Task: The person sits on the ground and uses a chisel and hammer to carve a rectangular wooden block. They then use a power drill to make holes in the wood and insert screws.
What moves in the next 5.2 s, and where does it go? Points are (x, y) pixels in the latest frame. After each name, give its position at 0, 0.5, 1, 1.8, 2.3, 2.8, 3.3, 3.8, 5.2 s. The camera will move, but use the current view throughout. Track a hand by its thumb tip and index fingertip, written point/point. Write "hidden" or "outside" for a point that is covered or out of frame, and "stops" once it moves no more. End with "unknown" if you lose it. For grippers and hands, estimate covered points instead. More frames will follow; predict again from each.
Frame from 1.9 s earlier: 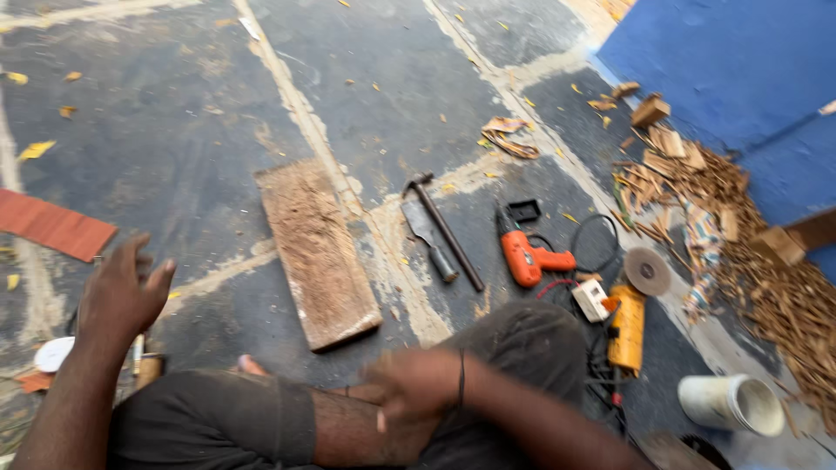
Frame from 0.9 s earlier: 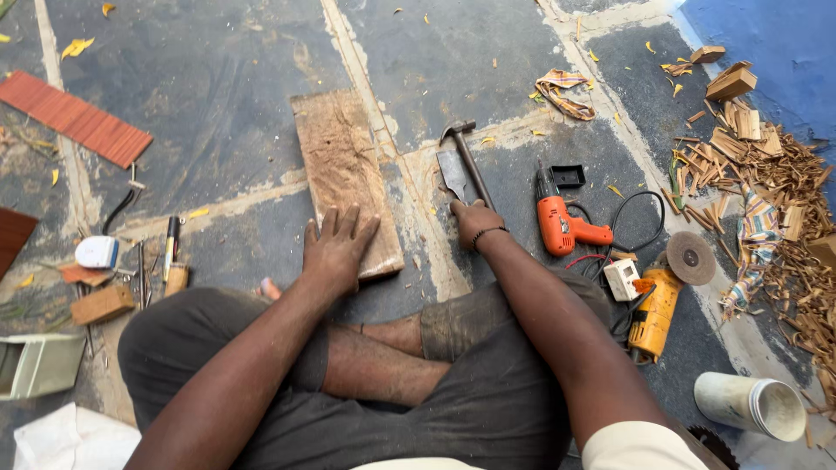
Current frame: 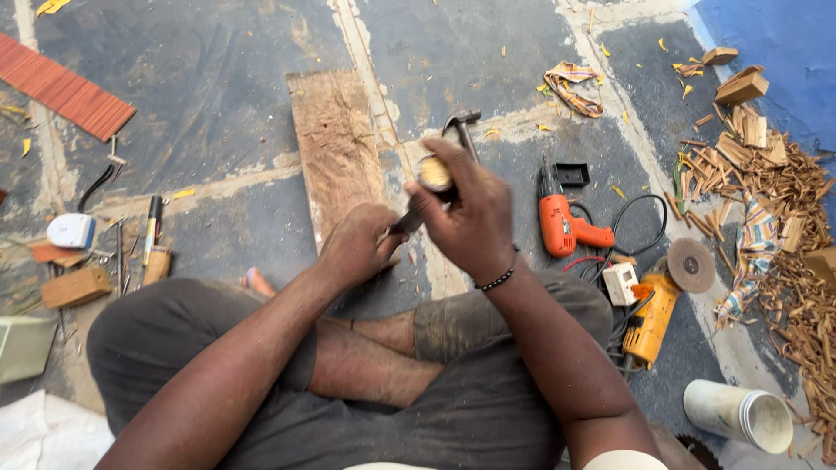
wide chisel with black handle: (421, 202) (346, 132) (329, 119) (368, 176) (367, 174) (378, 181) stops
claw hammer: (470, 148) (470, 148) (470, 148) (485, 178) (506, 119) (494, 123) (457, 143) (499, 129) (487, 143)
rough rectangular wooden block: (340, 163) (329, 149) stops
left hand: (404, 240)/(399, 224) (377, 195)/(372, 198) (370, 183)/(371, 154) (369, 227)/(363, 219) (370, 224)/(362, 214) (369, 223)/(363, 212) (373, 224)/(367, 211) (369, 223)/(364, 209) (363, 222)/(364, 205)
right hand: (414, 186)/(430, 145) (396, 286)/(391, 220) (370, 261)/(374, 215) (484, 211)/(502, 196) (498, 149)/(502, 164) (488, 118)/(511, 125) (450, 153)/(472, 159) (482, 142)/(499, 155) (486, 132)/(504, 139)

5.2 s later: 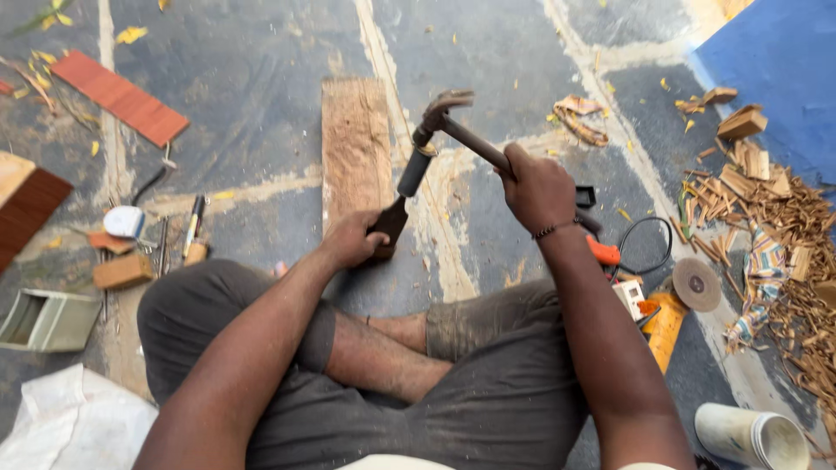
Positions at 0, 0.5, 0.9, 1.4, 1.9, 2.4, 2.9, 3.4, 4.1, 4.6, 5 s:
wide chisel with black handle: (402, 197) (397, 195) (394, 197) (393, 198) (390, 199) (386, 198) (390, 203) (366, 177) (369, 185) (401, 202) (403, 196)
claw hammer: (499, 159) (520, 156) (636, 159) (598, 137) (606, 155) (576, 133) (533, 120) (548, 200) (527, 214) (526, 211) (582, 179)
left hand: (385, 241)/(386, 225) (385, 231)/(387, 214) (383, 235)/(384, 219) (384, 235)/(383, 215) (382, 236)/(381, 217) (381, 236)/(379, 216) (380, 239)/(382, 220) (380, 216)/(373, 197) (371, 217)/(368, 205) (379, 231)/(386, 218) (385, 225)/(395, 209)
right hand: (498, 156)/(515, 162) (512, 164)/(529, 171) (593, 141)/(593, 150) (541, 136)/(541, 152) (553, 143)/(554, 155) (517, 136)/(528, 150) (509, 143)/(519, 148) (533, 185)/(537, 193) (521, 192)/(520, 203) (518, 192)/(516, 203) (562, 172)/(552, 186)

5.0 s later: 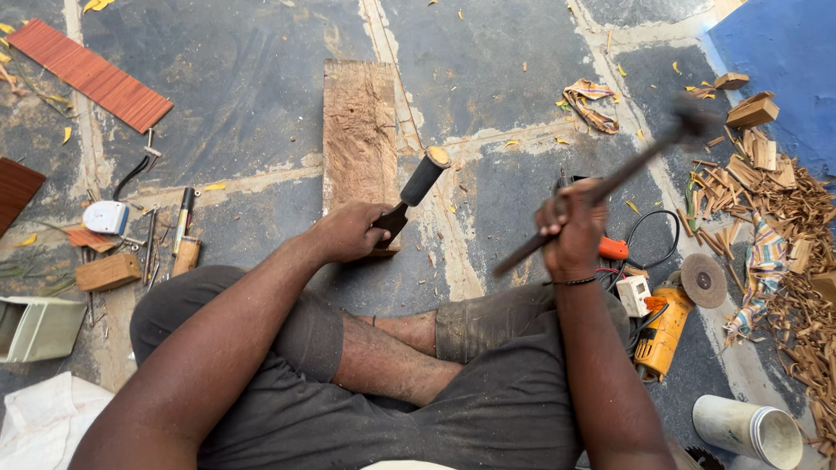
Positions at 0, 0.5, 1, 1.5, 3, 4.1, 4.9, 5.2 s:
wide chisel with black handle: (405, 204) (400, 201) (393, 202) (393, 199) (385, 195) (389, 201) (382, 201) (389, 202)
claw hammer: (598, 193) (620, 209) (527, 159) (526, 175) (601, 109) (576, 108) (520, 114) (562, 183)
left hand: (386, 235)/(395, 217) (383, 231)/(393, 209) (379, 232)/(389, 209) (377, 231)/(386, 208) stops
right hand: (577, 185)/(565, 198) (610, 189)/(580, 203) (527, 160)/(534, 167) (527, 158)/(539, 167) (561, 119)/(561, 136) (546, 116)/(543, 128) (524, 136)/(532, 123) (526, 185)/(533, 200)

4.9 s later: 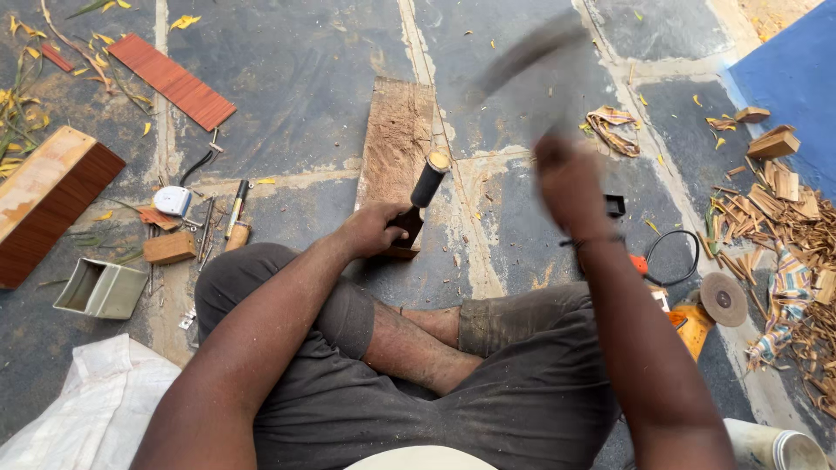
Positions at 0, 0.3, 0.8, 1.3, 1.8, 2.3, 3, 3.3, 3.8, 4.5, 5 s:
wide chisel with black handle: (417, 208) (423, 209) (382, 167) (370, 171) (392, 174) (423, 175) (399, 175) (404, 173) (399, 172) (416, 181) (425, 190)
claw hammer: (551, 131) (588, 195) (521, 273) (476, 272) (500, 256) (555, 215) (495, 253) (488, 254) (480, 254) (531, 255) (544, 243)
rough rectangular wooden block: (396, 166) (396, 166) (396, 166) (396, 166) (429, 168) (428, 164) (433, 159) (429, 164) (427, 163) (419, 161) (419, 161)
left hand: (406, 236)/(412, 210) (409, 234)/(416, 210) (387, 203)/(376, 176) (373, 210)/(368, 191) (401, 210)/(390, 189) (437, 215)/(431, 196) (418, 212)/(409, 197) (415, 207)/(407, 189) (410, 206)/(396, 186) (423, 207)/(411, 187) (423, 213)/(420, 196)
right hand: (554, 150)/(562, 139) (554, 196)/(559, 210) (510, 251)/(513, 258) (457, 257)/(452, 255) (488, 237)/(485, 236) (530, 216)/(538, 211) (474, 247)/(474, 242) (466, 251)/(470, 252) (458, 251)/(453, 242) (534, 224)/(529, 231) (519, 228)/(517, 244)

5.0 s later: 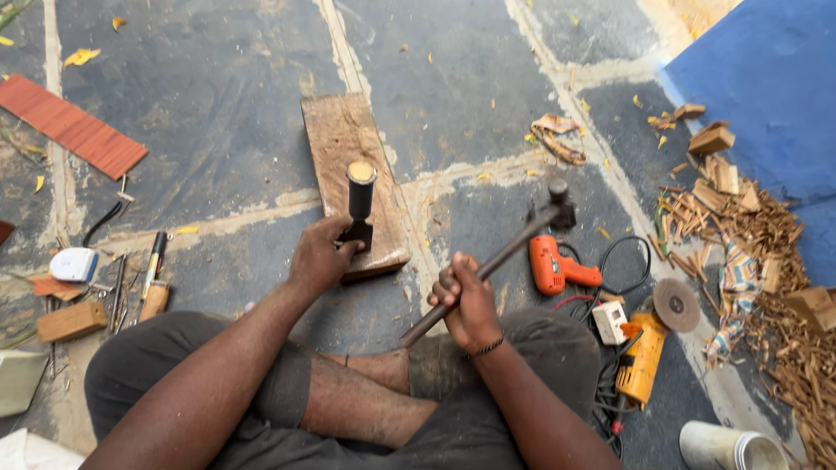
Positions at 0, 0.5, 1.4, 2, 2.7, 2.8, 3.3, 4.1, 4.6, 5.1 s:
wide chisel with black handle: (359, 218) (356, 211) (342, 210) (324, 203) (370, 217) (371, 221) (366, 231) (367, 230) (368, 224) (371, 224)
claw hammer: (487, 268) (512, 248) (436, 250) (418, 271) (506, 230) (518, 228) (507, 222) (563, 157) (574, 148) (624, 142)
left hand: (360, 244)/(354, 224) (359, 242)/(346, 212) (379, 250)/(375, 235) (369, 234)/(361, 221) (363, 253)/(361, 220) (361, 257)/(360, 224) (359, 259)/(358, 229) (362, 259)/(361, 234) (366, 257)/(363, 230) (367, 256)/(362, 227)
right hand: (460, 254)/(460, 271) (473, 246)/(472, 256) (412, 264)/(426, 267) (402, 285)/(412, 290) (499, 258)/(476, 257) (501, 258)/(483, 253) (480, 249)/(482, 253) (517, 162)/(527, 168) (527, 153)/(537, 158) (572, 130)/(564, 141)

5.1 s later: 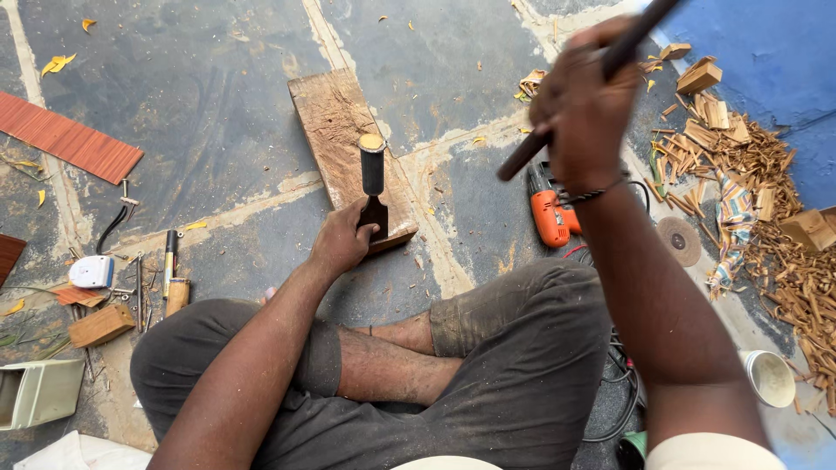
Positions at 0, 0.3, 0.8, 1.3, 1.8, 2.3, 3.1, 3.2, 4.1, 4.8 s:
wide chisel with black handle: (374, 195) (368, 197) (368, 193) (367, 195) (363, 194) (376, 201) (354, 180) (356, 183) (351, 176) (345, 176)
claw hammer: (607, 65) (528, 69) (528, 77) (531, 77) (541, 84) (518, 85) (466, 218) (455, 217) (419, 226) (450, 231)
left hand: (374, 226)/(366, 199) (371, 227)/(360, 199) (372, 225)/(363, 197) (369, 226)/(360, 198) (368, 227)/(360, 199) (374, 230)/(369, 203) (383, 218)/(373, 204) (387, 220)/(381, 207) (386, 213)/(380, 204) (349, 218)/(344, 188)
right hand: (557, 61)/(551, 75) (531, 102)/(537, 106) (527, 117)/(535, 118) (537, 112)/(537, 111) (533, 122)/(539, 125) (519, 137)/(532, 139) (445, 225)/(452, 234) (434, 225)/(444, 235) (400, 262)/(419, 256) (430, 243)/(443, 246)

